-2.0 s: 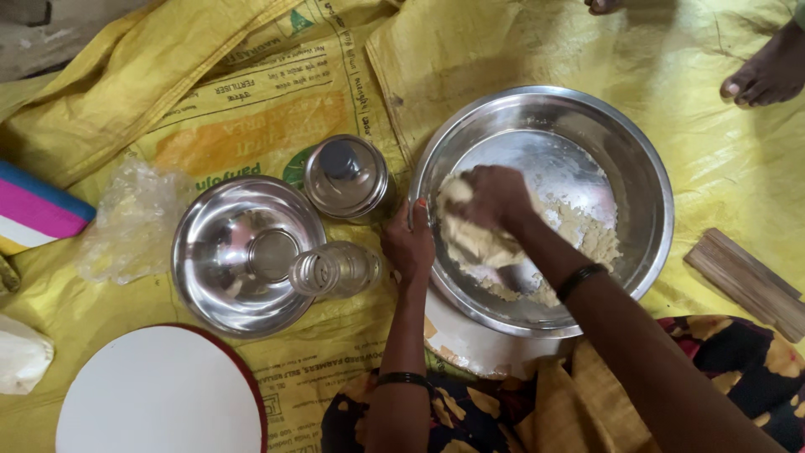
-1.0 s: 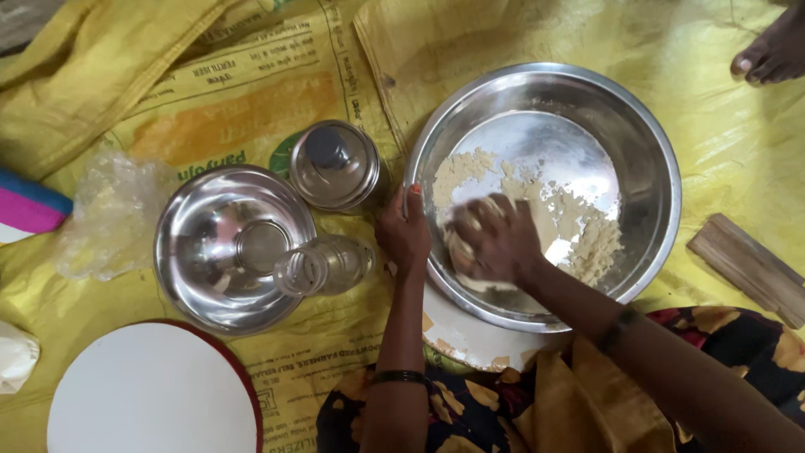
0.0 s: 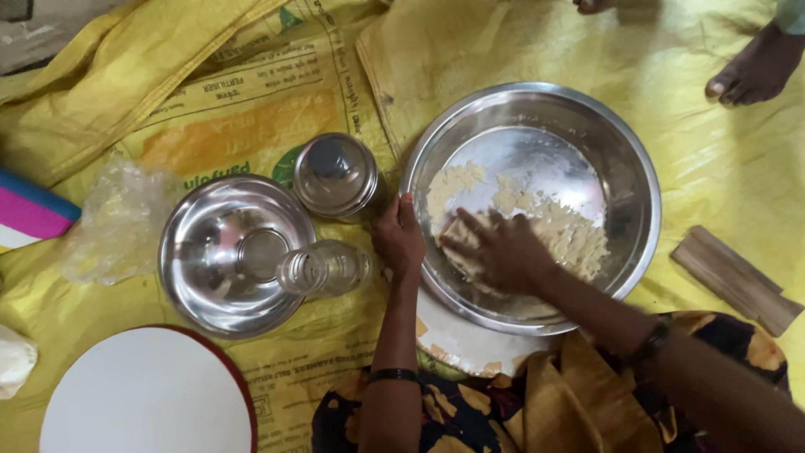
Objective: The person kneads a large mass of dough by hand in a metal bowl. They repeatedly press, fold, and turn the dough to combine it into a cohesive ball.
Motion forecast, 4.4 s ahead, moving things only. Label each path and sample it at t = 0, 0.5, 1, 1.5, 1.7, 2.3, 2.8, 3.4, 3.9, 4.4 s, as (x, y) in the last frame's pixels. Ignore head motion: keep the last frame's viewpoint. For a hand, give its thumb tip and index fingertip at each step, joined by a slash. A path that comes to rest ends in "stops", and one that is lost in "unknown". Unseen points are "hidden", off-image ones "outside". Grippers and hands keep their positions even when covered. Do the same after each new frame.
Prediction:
pale dough mass: (501, 249) (536, 192) (495, 185) (491, 228) (528, 239) (518, 228) (487, 231) (518, 245) (491, 209) (545, 218)
right hand: (466, 279)/(442, 235) (524, 171)/(527, 144) (432, 189)/(446, 157) (457, 279)/(445, 255) (501, 301)/(491, 283) (465, 277)/(443, 260) (445, 215)/(442, 198) (526, 294)/(482, 246) (457, 238)/(435, 207) (581, 230)/(549, 188)

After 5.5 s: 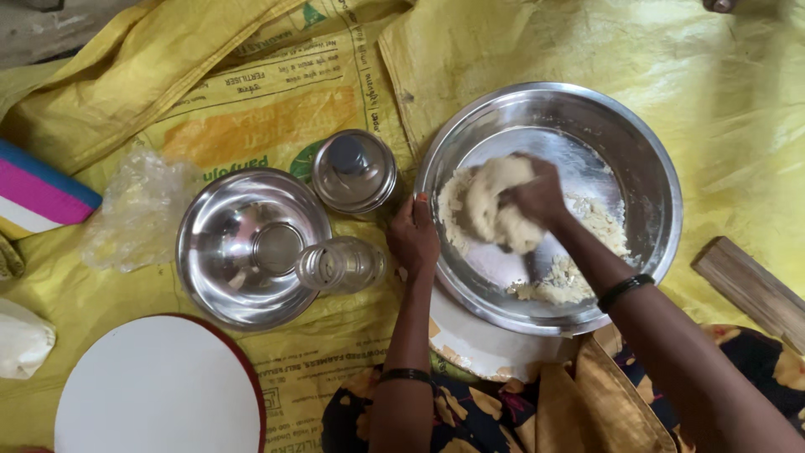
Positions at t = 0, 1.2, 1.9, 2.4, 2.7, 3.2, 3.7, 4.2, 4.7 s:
pale dough mass: (503, 204) (486, 217) (544, 256) (484, 245) (553, 209) (539, 151) (474, 200) (509, 245) (515, 258)
right hand: (500, 192)/(503, 166) (494, 228)/(477, 182) (549, 287)/(533, 210) (488, 259)/(461, 222) (565, 206)/(598, 179) (528, 138)/(549, 127) (448, 230)/(447, 186) (529, 312)/(495, 277) (501, 290)/(469, 246)

